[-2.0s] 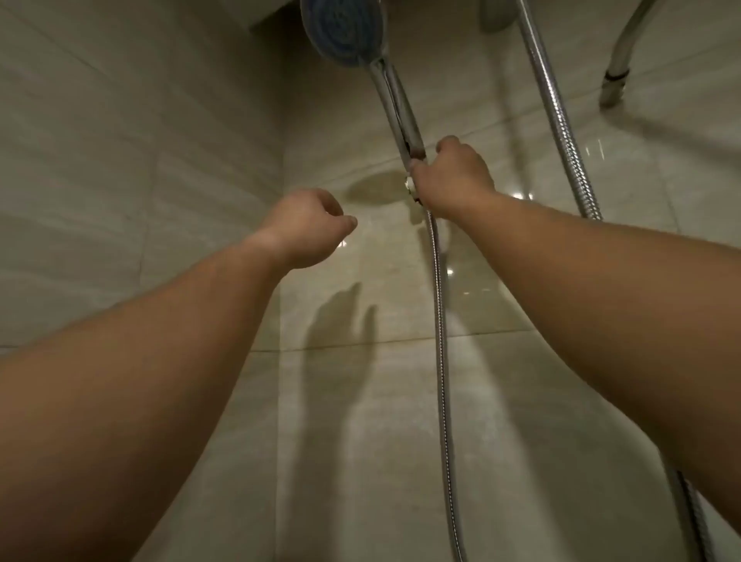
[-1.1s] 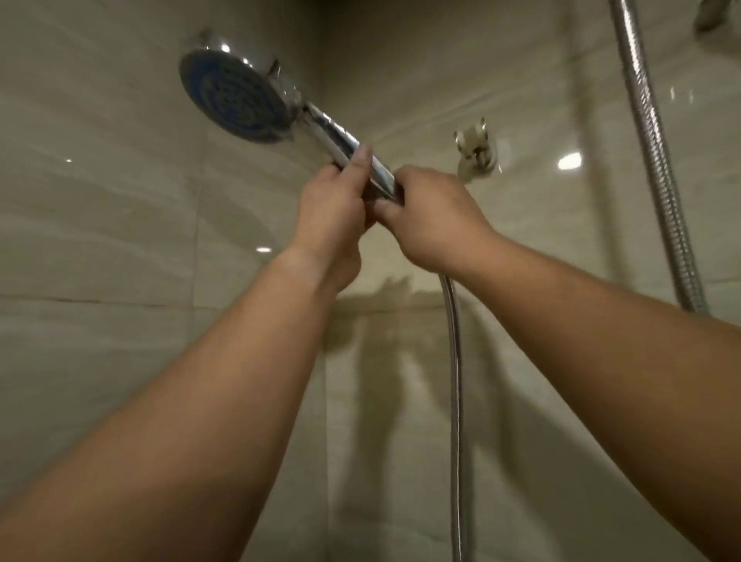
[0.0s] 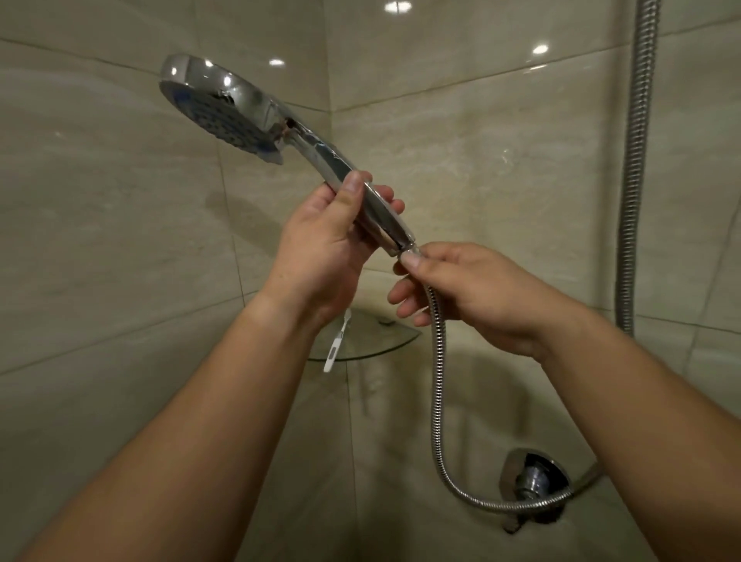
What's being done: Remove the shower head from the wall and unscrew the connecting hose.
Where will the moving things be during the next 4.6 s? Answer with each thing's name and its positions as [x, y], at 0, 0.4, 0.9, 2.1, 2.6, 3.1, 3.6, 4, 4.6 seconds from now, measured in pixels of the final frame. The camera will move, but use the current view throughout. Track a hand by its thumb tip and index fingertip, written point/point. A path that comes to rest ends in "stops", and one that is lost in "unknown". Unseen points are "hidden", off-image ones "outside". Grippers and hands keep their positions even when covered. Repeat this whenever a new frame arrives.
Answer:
chrome shower head with blue face: [284, 127] [274, 150] [251, 166] [239, 195] [243, 201] [251, 201] [260, 208] [261, 210] [252, 221]
flexible metal shower hose: [463, 496] [489, 542] outside outside outside outside outside outside outside
left hand: [354, 180]/[373, 184] [349, 201]/[369, 204] [327, 214]/[349, 219] [315, 242]/[338, 245] [316, 246]/[338, 249] [319, 247]/[341, 250] [326, 251]/[346, 255] [324, 250]/[345, 253] [314, 255]/[334, 258]
right hand: [401, 261]/[396, 277] [400, 282]/[407, 292] [399, 287]/[379, 319] [375, 326]/[374, 341] [366, 326]/[368, 336] [381, 321]/[369, 344] [375, 322]/[377, 334] [381, 318]/[375, 335] [367, 351]/[382, 349]

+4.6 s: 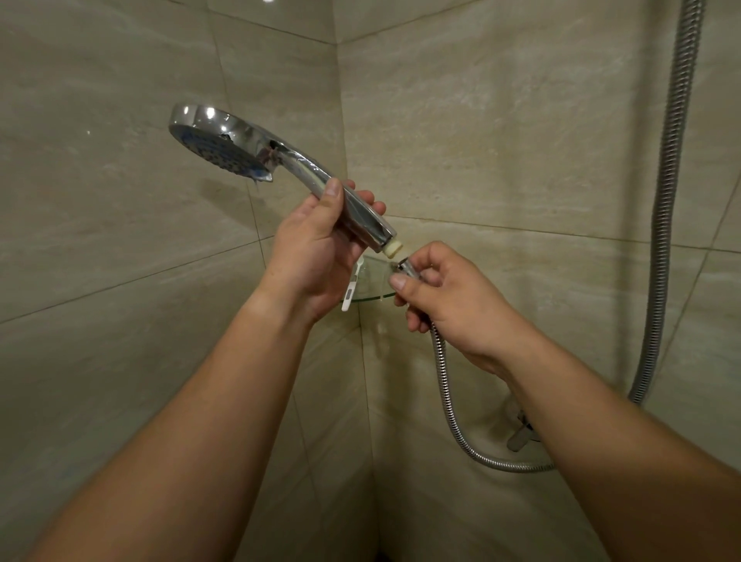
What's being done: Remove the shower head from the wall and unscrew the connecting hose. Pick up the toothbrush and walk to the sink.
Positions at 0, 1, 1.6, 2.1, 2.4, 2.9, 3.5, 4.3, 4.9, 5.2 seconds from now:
chrome shower head with blue face: [273, 151] [274, 206] [279, 246] [270, 270] [272, 271] [234, 289] outside hidden hidden hidden
flexible metal shower hose: [480, 459] [585, 502] [478, 517] [478, 517] [478, 517] [478, 517] hidden hidden hidden hidden
white toothbrush with grey grip: [355, 278] [355, 278] [355, 278] [355, 278] [351, 286] [337, 292] [103, 496] hidden hidden hidden
left hand: [336, 185]/[354, 189] [327, 238]/[342, 243] [323, 279]/[334, 281] [310, 302]/[317, 308] [309, 303]/[318, 309] [279, 321]/[286, 323] [33, 544]/[56, 529] unknown
right hand: [390, 277]/[403, 274] [404, 437]/[412, 440] [392, 384]/[393, 384] [345, 282]/[347, 306] [338, 302]/[337, 311] [331, 331]/[323, 324] [135, 517]/[126, 527] unknown

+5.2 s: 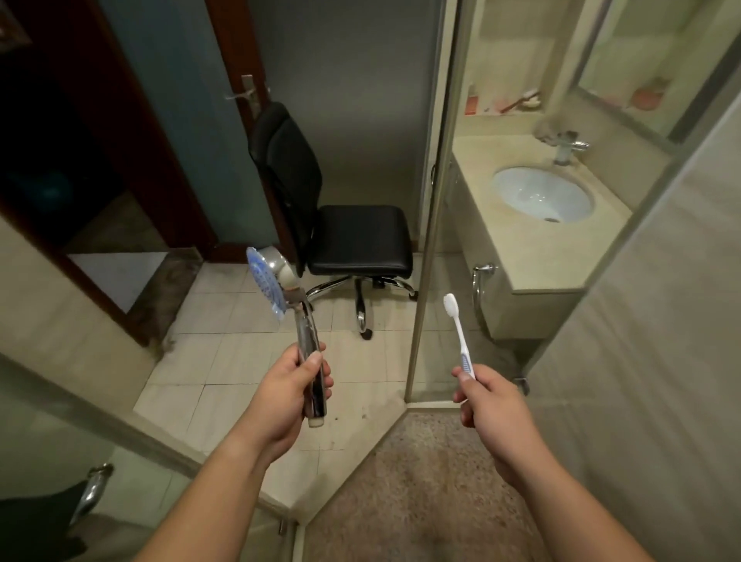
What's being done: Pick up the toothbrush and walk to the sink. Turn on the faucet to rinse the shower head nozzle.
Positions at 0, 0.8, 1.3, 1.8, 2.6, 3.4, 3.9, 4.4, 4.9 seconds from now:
chrome shower head with blue face: [299, 301] [262, 204] [333, 108] [405, 108] [526, 101] [554, 151] [550, 170] stops
white toothbrush with grey grip: [464, 355] [357, 169] [365, 174] [423, 141] [540, 112] [565, 145] [555, 171] [546, 176] [543, 180]
left hand: [315, 356]/[326, 349] [271, 235]/[278, 231] [325, 134]/[333, 132] [392, 128]/[399, 131] [503, 113]/[503, 118] [537, 155]/[536, 149] [538, 169]/[537, 163] [532, 172]/[533, 167] [529, 168]/[532, 164]
right hand: [458, 372]/[448, 382] [357, 183]/[351, 190] [367, 199]/[362, 198] [424, 170]/[422, 162] [539, 140]/[534, 138] [561, 169]/[558, 168] [565, 194]/[563, 192] [554, 200]/[551, 197] [552, 203]/[546, 206]

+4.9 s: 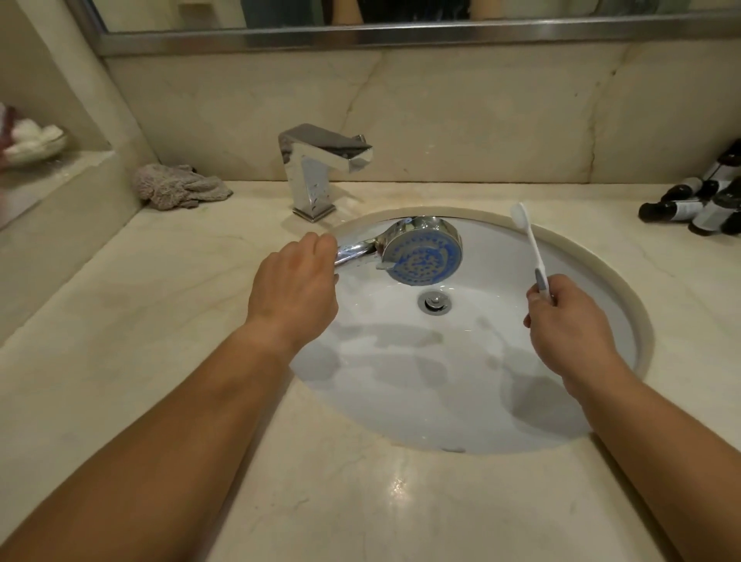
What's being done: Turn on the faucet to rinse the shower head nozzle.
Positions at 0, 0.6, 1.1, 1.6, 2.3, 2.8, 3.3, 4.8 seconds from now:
chrome shower head with blue face: [382, 245] [381, 257] [368, 252] [366, 251] [367, 252] [366, 253] [367, 253] [402, 264]
white toothbrush with grey grip: [540, 271] [521, 237] [376, 125] [371, 113] [373, 111] [372, 112] [371, 113] [478, 203]
left hand: [328, 273]/[323, 258] [322, 281]/[327, 266] [314, 276]/[312, 263] [312, 281]/[309, 266] [313, 281]/[312, 267] [314, 281]/[311, 266] [316, 277]/[313, 265] [386, 298]/[388, 294]
right hand: [538, 287]/[532, 303] [505, 257]/[505, 267] [364, 154]/[361, 158] [358, 135]/[364, 141] [359, 135]/[364, 142] [358, 136]/[365, 142] [358, 137]/[362, 145] [486, 201]/[482, 236]

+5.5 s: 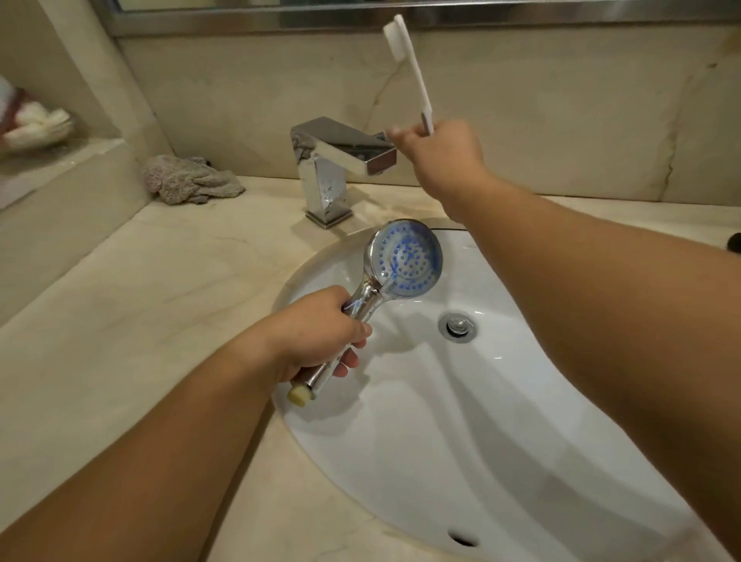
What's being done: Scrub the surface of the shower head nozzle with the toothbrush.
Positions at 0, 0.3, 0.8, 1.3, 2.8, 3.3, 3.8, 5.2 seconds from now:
chrome shower head with blue face: [375, 287] [372, 283] [388, 288] [388, 281] [390, 276] [395, 282] [390, 280] [378, 274]
white toothbrush with grey grip: [426, 111] [431, 122] [503, 261] [492, 254] [504, 251] [478, 266] [491, 264] [455, 266]
left hand: [361, 327]/[358, 322] [360, 323]/[356, 319] [370, 326]/[370, 319] [372, 317]/[371, 316] [374, 314]/[373, 313] [378, 315]/[376, 314] [391, 296]/[392, 286] [377, 279]/[387, 283]
right hand: [387, 128]/[400, 153] [394, 128]/[407, 161] [491, 263]/[515, 285] [489, 259]/[492, 269] [498, 261]/[505, 274] [475, 270]/[493, 280] [495, 265]/[487, 261] [459, 281]/[464, 284]

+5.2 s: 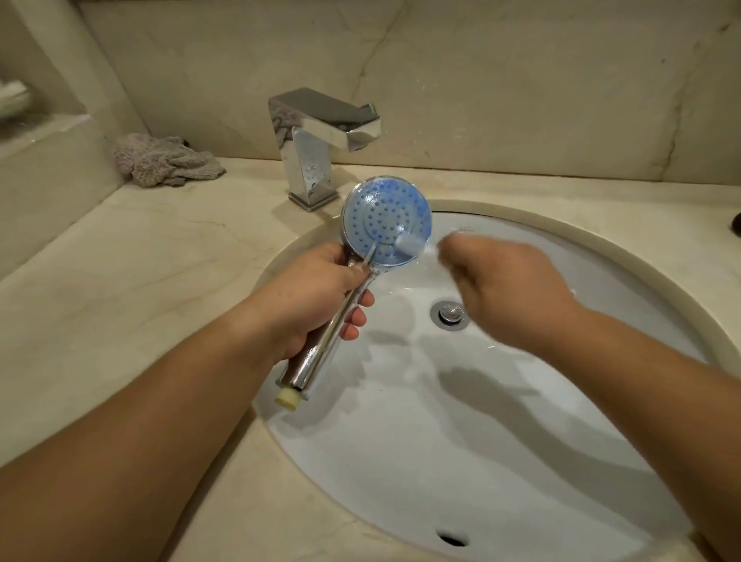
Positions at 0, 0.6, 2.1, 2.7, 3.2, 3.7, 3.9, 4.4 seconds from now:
chrome shower head with blue face: [364, 258] [347, 265] [366, 276] [366, 274] [362, 266] [372, 274] [367, 271] [347, 264]
white toothbrush with grey grip: [446, 248] [396, 89] [422, 260] [416, 229] [412, 248] [410, 238] [426, 221] [397, 221]
left hand: [363, 264]/[374, 267] [352, 267]/[359, 269] [366, 276]/[369, 278] [366, 277]/[371, 279] [363, 266]/[368, 270] [374, 272]/[380, 275] [367, 271]/[373, 274] [349, 265]/[355, 271]
right hand: [450, 264]/[455, 268] [359, 96]/[372, 105] [421, 262]/[434, 271] [420, 233]/[416, 227] [420, 250]/[407, 240] [416, 242]/[408, 230] [429, 224]/[420, 215] [402, 225]/[404, 228]

